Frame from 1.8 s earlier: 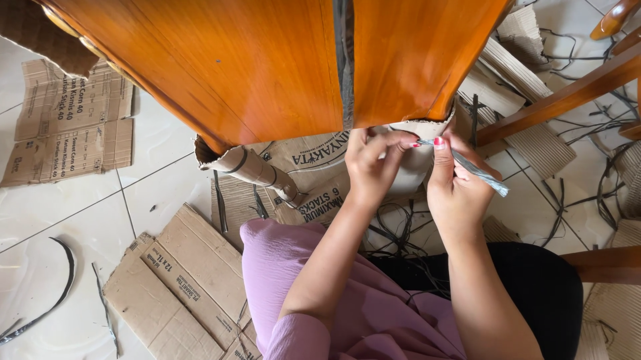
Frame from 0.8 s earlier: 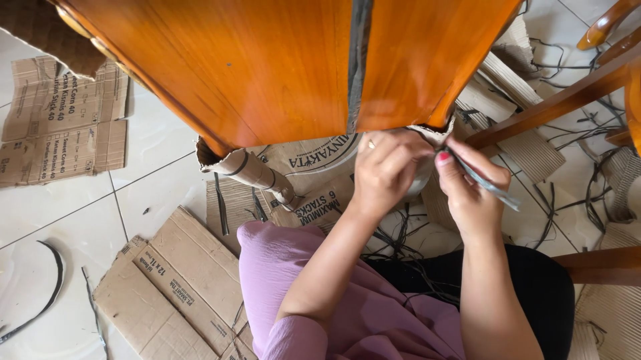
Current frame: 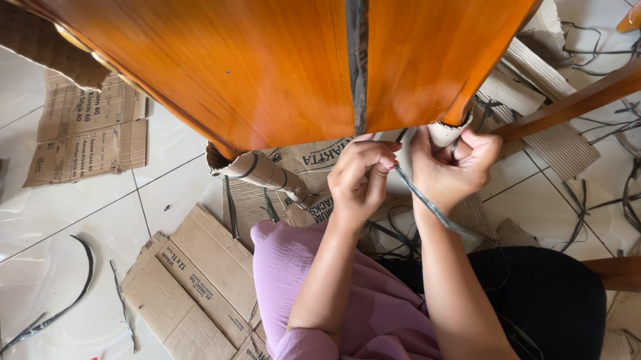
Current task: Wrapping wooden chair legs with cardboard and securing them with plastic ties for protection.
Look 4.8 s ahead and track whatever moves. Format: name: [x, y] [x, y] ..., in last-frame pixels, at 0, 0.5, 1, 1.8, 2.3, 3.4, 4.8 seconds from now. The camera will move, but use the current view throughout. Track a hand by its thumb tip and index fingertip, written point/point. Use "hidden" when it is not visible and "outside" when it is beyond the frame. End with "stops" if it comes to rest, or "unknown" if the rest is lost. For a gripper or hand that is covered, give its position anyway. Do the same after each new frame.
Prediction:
grey plastic tie: [403, 175] [446, 191] [489, 194] [469, 162] [448, 151] [447, 150] [450, 142]
pale cardboard sleeve: [444, 135] [447, 143] [435, 146] [439, 158] stops
left hand: [392, 155]/[395, 165] [440, 180]/[444, 184] [489, 185]/[489, 187] [445, 157]/[458, 157] [448, 156]/[450, 159] [436, 168]/[446, 172] [404, 136]/[401, 136]
right hand: [429, 126]/[463, 131] [432, 124]/[457, 126] [462, 151]/[462, 137] [441, 182]/[437, 189] [467, 196]/[514, 152] [465, 166]/[461, 144] [502, 142]/[490, 148]

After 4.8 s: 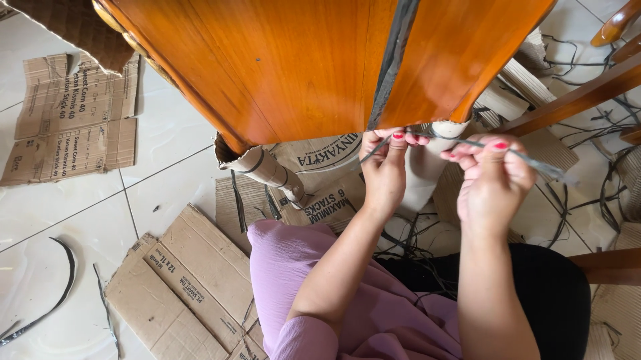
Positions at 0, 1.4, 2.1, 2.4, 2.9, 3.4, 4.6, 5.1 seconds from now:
grey plastic tie: [446, 139] [458, 148] [444, 136] [456, 122] [446, 128] [437, 135] [452, 134] [445, 141]
left hand: [401, 133]/[398, 133] [445, 143]/[444, 140] [435, 141]/[434, 147] [447, 136]/[442, 124] [439, 146]/[430, 122] [436, 143]/[418, 140] [437, 149]/[436, 143] [404, 143]/[414, 137]
right hand: [495, 139]/[483, 144] [465, 166]/[465, 156] [446, 143]/[451, 148] [451, 137]/[451, 144] [458, 132]/[450, 139] [453, 132]/[446, 143] [449, 150]/[448, 145] [470, 138]/[470, 144]

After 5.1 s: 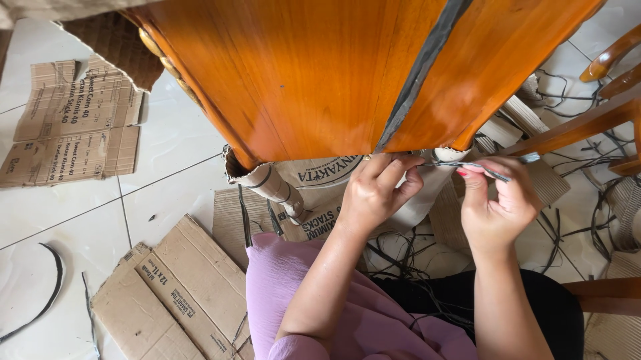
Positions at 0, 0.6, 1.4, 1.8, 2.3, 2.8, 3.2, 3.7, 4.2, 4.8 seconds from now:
dark grey plastic tie: hidden hidden hidden hidden hidden hidden [418, 237] [442, 200] [422, 214] [420, 189]
pale cardboard sleeve: [429, 185] [429, 185] [429, 185] [434, 171] [427, 170] stops
left hand: [408, 164]/[418, 159] [396, 198]/[386, 156] [409, 206]/[397, 173] [421, 197]/[410, 165] [419, 200]/[413, 178] [412, 195]/[414, 168] [417, 202]/[417, 184] [431, 208]/[422, 156] [421, 199]/[417, 155] [410, 189]/[408, 160]
right hand: [471, 162]/[471, 168] [471, 215]/[473, 203] [418, 199]/[419, 200] [404, 202]/[399, 193] [402, 218]/[399, 198] [371, 253]/[376, 247] [412, 223]/[411, 219] [433, 186]/[431, 184] [424, 184]/[412, 169] [404, 184]/[414, 171]

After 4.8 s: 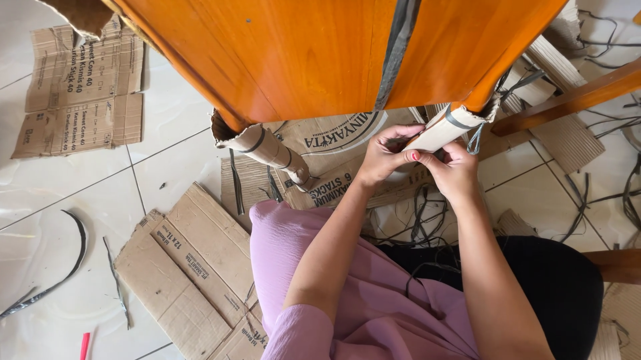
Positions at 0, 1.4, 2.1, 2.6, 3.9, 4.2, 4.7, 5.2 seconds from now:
dark grey plastic tie: [433, 156] [417, 171] [409, 154] [406, 142] [402, 156] [407, 155] [411, 159] [417, 157]
left hand: [422, 156]/[420, 124] [418, 164]/[423, 164] [412, 157]/[409, 169] [407, 156]/[408, 123] [392, 158]/[398, 158] [395, 152]/[400, 153] [387, 148]/[391, 149] [409, 152]/[405, 146]
right hand: [415, 151]/[427, 136] [398, 186]/[404, 192] [410, 164]/[413, 167] [417, 162]/[413, 160] [415, 166]/[416, 164] [415, 169]/[413, 170] [437, 163]/[437, 165] [437, 160]/[438, 157]

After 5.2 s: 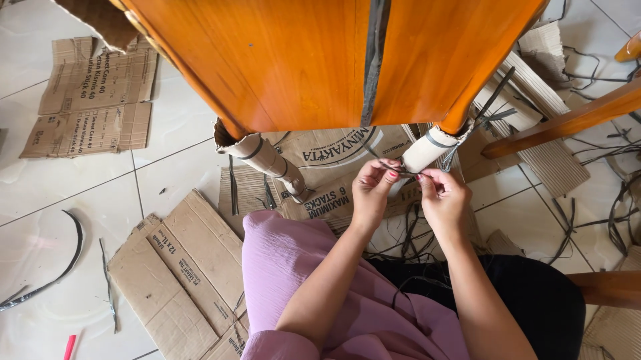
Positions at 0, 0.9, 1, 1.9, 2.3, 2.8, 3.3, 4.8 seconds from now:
left hand: [396, 167]/[393, 161] [406, 180]/[411, 177] [412, 180]/[412, 178] [403, 178]/[403, 173] [407, 208]/[405, 164] [405, 184]/[389, 151] [387, 170]/[387, 168] [417, 220]/[411, 194]
right hand: [423, 176]/[424, 173] [408, 186]/[411, 184] [411, 184]/[411, 180] [409, 181]/[409, 177] [414, 181]/[413, 180] [417, 182]/[414, 182] [422, 180]/[421, 176] [426, 233]/[421, 240]

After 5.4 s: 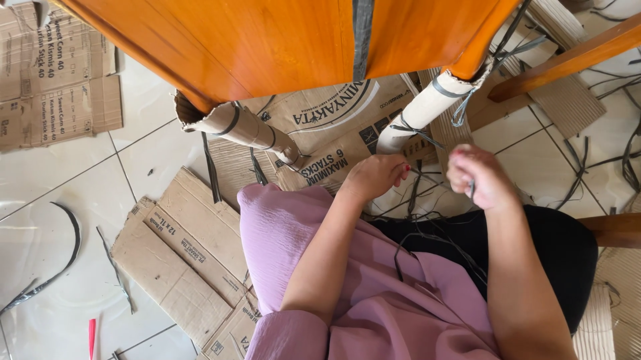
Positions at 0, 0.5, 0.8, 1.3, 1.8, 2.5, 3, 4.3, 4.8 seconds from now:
dark grey plastic tie: [436, 179] [452, 155] [485, 129] [394, 113] [388, 139] [391, 161] [385, 163] [396, 168] [394, 164]
left hand: [403, 163]/[400, 180] [377, 169]/[379, 169] [372, 164]/[372, 162] [368, 106]/[384, 113] [370, 110]/[382, 110] [357, 165]/[359, 164] [369, 183]/[372, 191] [394, 169]/[405, 167] [387, 158]/[390, 155]
right hand: [456, 161]/[455, 169] [465, 161]/[461, 160] [492, 138]/[484, 133] [425, 124]/[427, 131] [414, 137]/[419, 140] [414, 158]/[416, 153] [390, 156]/[396, 165] [408, 168]/[399, 163] [412, 164]/[406, 161]

